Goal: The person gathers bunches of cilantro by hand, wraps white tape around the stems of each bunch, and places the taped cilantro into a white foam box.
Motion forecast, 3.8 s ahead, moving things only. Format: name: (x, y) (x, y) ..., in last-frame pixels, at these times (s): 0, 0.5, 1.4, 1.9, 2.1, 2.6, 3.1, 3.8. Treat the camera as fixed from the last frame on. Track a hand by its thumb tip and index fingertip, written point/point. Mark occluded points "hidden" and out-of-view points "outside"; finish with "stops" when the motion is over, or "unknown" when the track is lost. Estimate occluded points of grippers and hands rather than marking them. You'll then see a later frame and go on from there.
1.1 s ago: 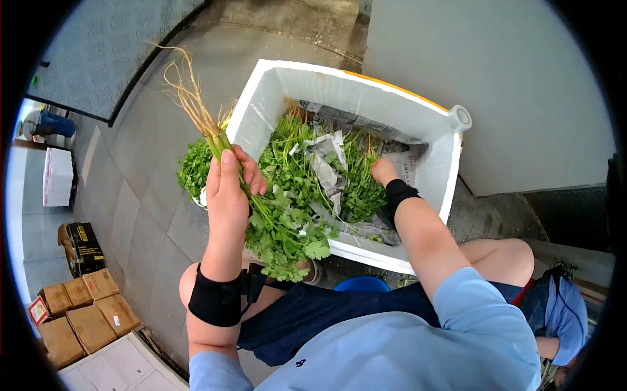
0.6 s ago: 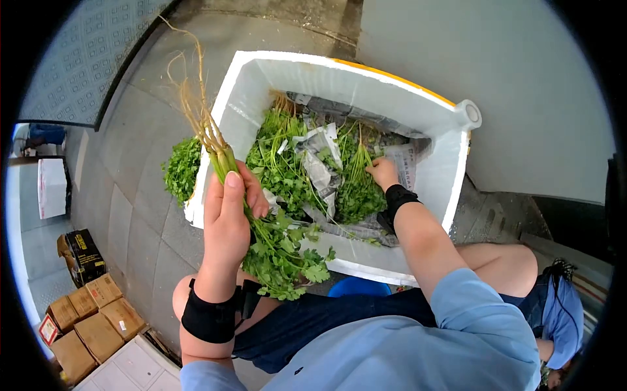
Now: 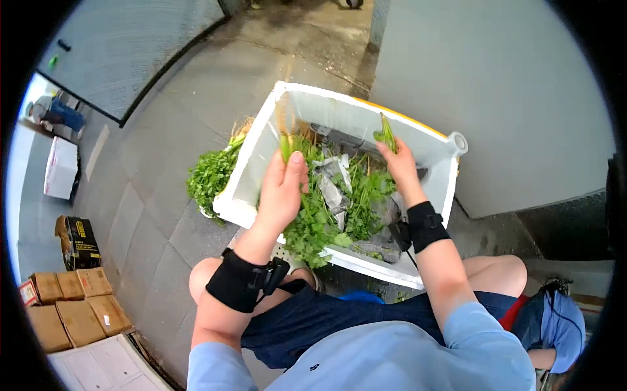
cilantro bunch with long roots: (299, 195) (311, 219) (303, 225) (322, 241) (324, 243) (334, 232) (323, 220) (348, 235)
small cilantro sprig: (380, 171) (329, 205) (321, 215) hidden hidden hidden hidden hidden
white tape roll: (458, 144) (458, 144) (458, 144) (458, 144) (458, 144) (458, 144) (456, 143) (408, 203)
left hand: (297, 154)/(302, 164) (309, 180)/(313, 166) (305, 180)/(308, 172) (336, 197)/(342, 197) (345, 210)/(348, 203) (345, 201)/(342, 217) (328, 185)/(333, 201) (368, 205)/(363, 204)
right hand: (383, 141)/(383, 142) (324, 189)/(321, 160) (318, 217)/(316, 185) (327, 191)/(324, 168) (320, 192)/(314, 180) (344, 163)/(329, 171) (465, 152)/(465, 141) (413, 226)/(419, 217)

